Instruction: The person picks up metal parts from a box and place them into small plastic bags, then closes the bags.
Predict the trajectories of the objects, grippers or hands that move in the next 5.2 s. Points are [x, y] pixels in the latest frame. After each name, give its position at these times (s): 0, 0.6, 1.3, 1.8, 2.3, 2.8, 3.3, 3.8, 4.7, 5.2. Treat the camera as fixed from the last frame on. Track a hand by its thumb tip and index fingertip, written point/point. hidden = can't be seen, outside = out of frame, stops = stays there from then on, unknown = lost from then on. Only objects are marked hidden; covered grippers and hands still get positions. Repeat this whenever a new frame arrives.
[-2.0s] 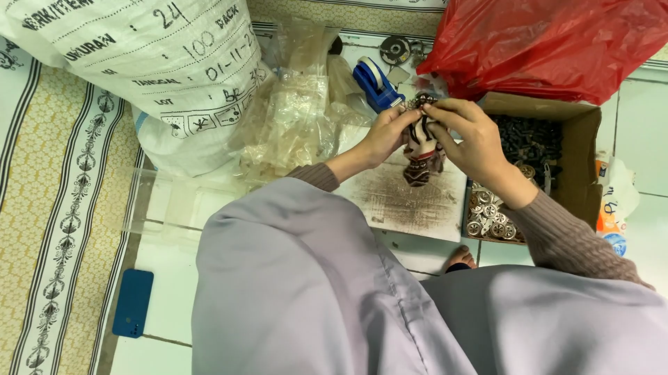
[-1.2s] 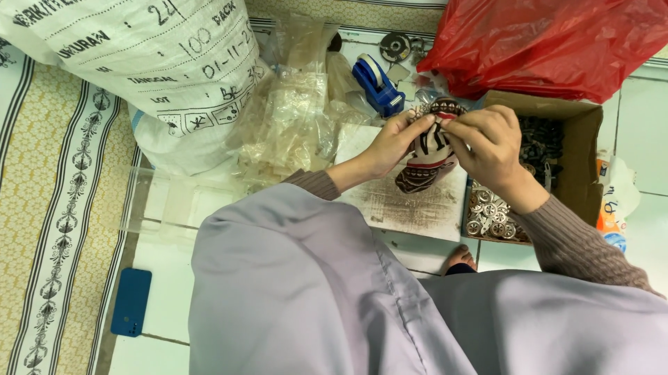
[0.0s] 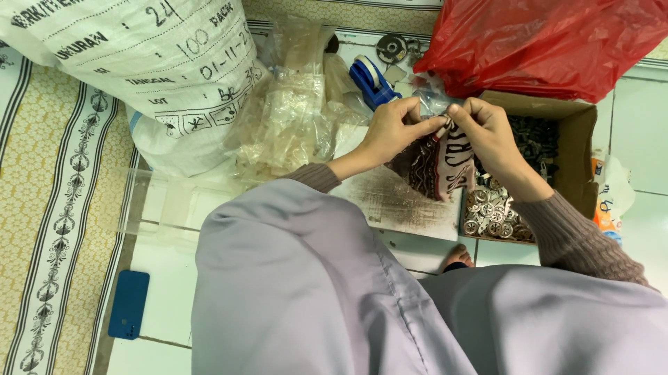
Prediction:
brown patterned cloth: [436, 161] [441, 158] [440, 148] [406, 155] [414, 159] [413, 155] [417, 158] [412, 154] [408, 142] [413, 140]
left hand: [443, 120]/[416, 128] [432, 115]/[417, 119] [417, 124]/[418, 114] [429, 123]/[436, 118] [428, 135]/[427, 122] [429, 122]/[434, 114] [419, 126]/[429, 120] [424, 116]/[421, 121] [419, 114]/[413, 105] [425, 113]/[428, 111]
right hand: [445, 106]/[449, 132] [454, 116]/[450, 133] [470, 133]/[458, 138] [436, 129]/[435, 125] [443, 136]/[432, 128] [439, 130]/[434, 124] [449, 130]/[432, 128] [435, 125]/[434, 124] [435, 128]/[428, 124] [439, 116]/[433, 107]

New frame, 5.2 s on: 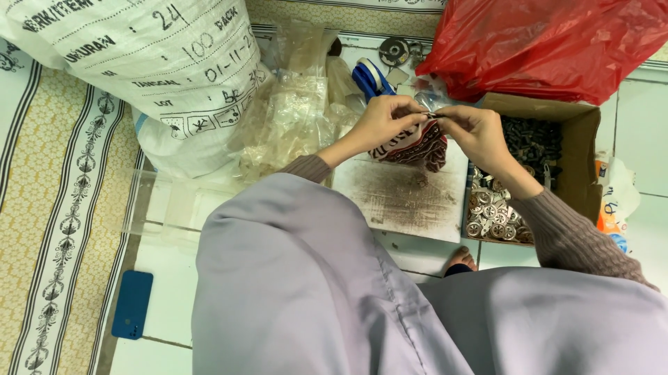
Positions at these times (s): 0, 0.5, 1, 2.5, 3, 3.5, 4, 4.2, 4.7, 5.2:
brown patterned cloth: [415, 144] [418, 140] [447, 105] [430, 113] stops
round silver metal part: hidden hidden hidden hidden hidden [493, 188] [503, 179] [500, 177] [495, 171] [432, 159]
left hand: [427, 117]/[429, 115] [423, 108]/[426, 105] [447, 112]/[446, 106] [477, 210]/[483, 189] [469, 204]/[473, 190] [493, 197]/[486, 195] [505, 177]/[502, 172] [501, 174]/[496, 171] [499, 176]/[495, 167] [435, 160]/[429, 152]
right hand: [441, 120]/[434, 111] [452, 124]/[438, 102] [462, 106]/[462, 92] [498, 221]/[507, 195] [487, 221]/[493, 202] [504, 200]/[504, 194] [517, 180]/[512, 176] [510, 174]/[508, 174] [501, 171]/[499, 168] [440, 161]/[440, 156]

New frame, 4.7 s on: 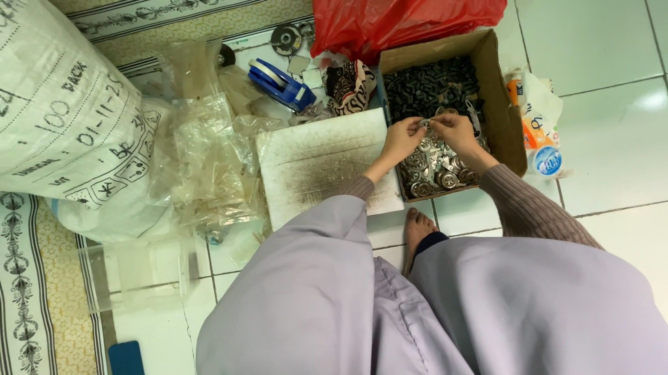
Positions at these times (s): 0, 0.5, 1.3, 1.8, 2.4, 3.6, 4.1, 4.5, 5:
round silver metal part: [426, 123] [357, 135] [334, 158] stops
round silver metal part: hidden hidden hidden hidden hidden [367, 134] [345, 158] [339, 161] [345, 158]
left hand: [427, 128]/[423, 120] [360, 134]/[354, 128] [338, 168]/[333, 149] [414, 152]/[415, 131] [412, 166]/[413, 157] [357, 136]/[354, 130] [334, 171]/[329, 152] [333, 169]/[334, 157] [406, 155]/[407, 136]
right hand: [430, 122]/[428, 119] [364, 134]/[363, 129] [350, 176]/[334, 158] [412, 147]/[410, 128] [417, 162]/[416, 156] [372, 132]/[370, 129] [349, 161]/[345, 157] [349, 172]/[342, 163] [407, 133]/[413, 109]

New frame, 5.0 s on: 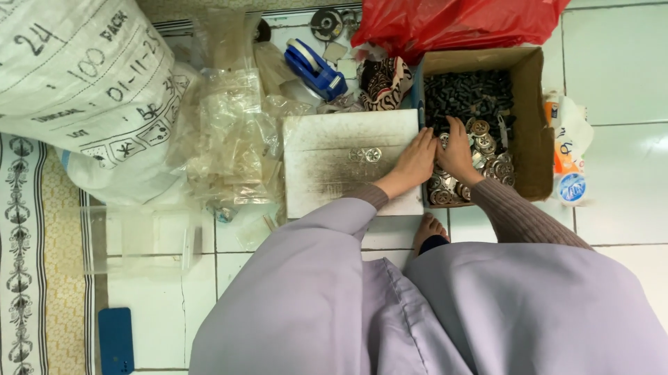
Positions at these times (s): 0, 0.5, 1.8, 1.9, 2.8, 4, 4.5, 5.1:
round silver metal part: hidden hidden [446, 137] [446, 136] [458, 128] [382, 148] stops
left hand: [432, 159]/[436, 140] [435, 171]/[437, 154] [445, 132]/[442, 121] [447, 131]/[445, 123] [454, 127]/[453, 123] [366, 156]/[366, 132] [370, 164]/[367, 139] [445, 166]/[454, 141]
right hand: [438, 137]/[448, 114] [435, 181]/[436, 157] [457, 138]/[453, 131] [456, 140]/[457, 133] [459, 126]/[460, 126] [381, 151]/[382, 142] [387, 148]/[389, 139] [435, 163]/[437, 138]

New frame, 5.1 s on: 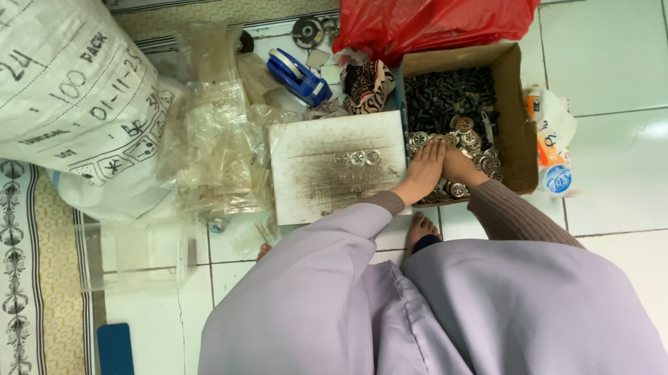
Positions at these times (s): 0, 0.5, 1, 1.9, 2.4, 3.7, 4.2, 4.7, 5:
round silver metal part: hidden hidden [437, 128] [369, 141] [353, 145] stops
round silver metal part: hidden hidden hidden hidden hidden hidden [442, 137] [393, 124] [368, 137]
left hand: [437, 166]/[445, 141] [423, 169]/[423, 160] [434, 131]/[433, 124] [367, 145]/[364, 141] [351, 154]/[347, 133] [424, 162]/[426, 156] [437, 141]/[439, 134] [390, 117]/[389, 114] [365, 133]/[366, 131]
right hand: [427, 164]/[428, 140] [431, 164]/[430, 158] [437, 127]/[439, 121] [372, 145]/[374, 137] [355, 172]/[351, 145] [429, 172]/[433, 159] [436, 138]/[433, 127] [398, 122]/[398, 115] [376, 137]/[375, 134]

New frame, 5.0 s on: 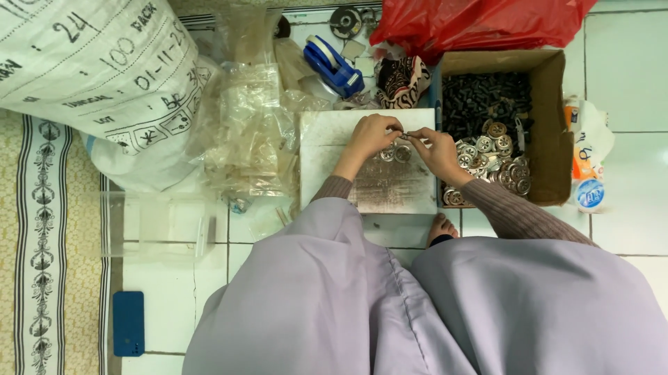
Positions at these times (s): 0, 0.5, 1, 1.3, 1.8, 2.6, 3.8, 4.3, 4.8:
round silver metal part: [403, 138] [391, 145] [395, 145] [395, 145] [395, 145] [395, 145] hidden hidden hidden
round silver metal part: hidden hidden hidden hidden hidden [475, 128] [446, 132] [398, 140] [388, 139]
left hand: [401, 133]/[402, 130] [388, 146]/[389, 127] [454, 138]/[460, 109] [460, 173]/[464, 150] [454, 166]/[452, 158] [472, 129]/[459, 122] [444, 131]/[439, 134] [400, 138]/[390, 132] [381, 139]/[380, 128]
right hand: [411, 138]/[410, 135] [398, 161]/[389, 149] [464, 115]/[472, 104] [461, 172]/[465, 140] [466, 168]/[467, 151] [470, 132]/[466, 134] [453, 133]/[449, 138] [401, 143]/[405, 138] [388, 163]/[386, 136]

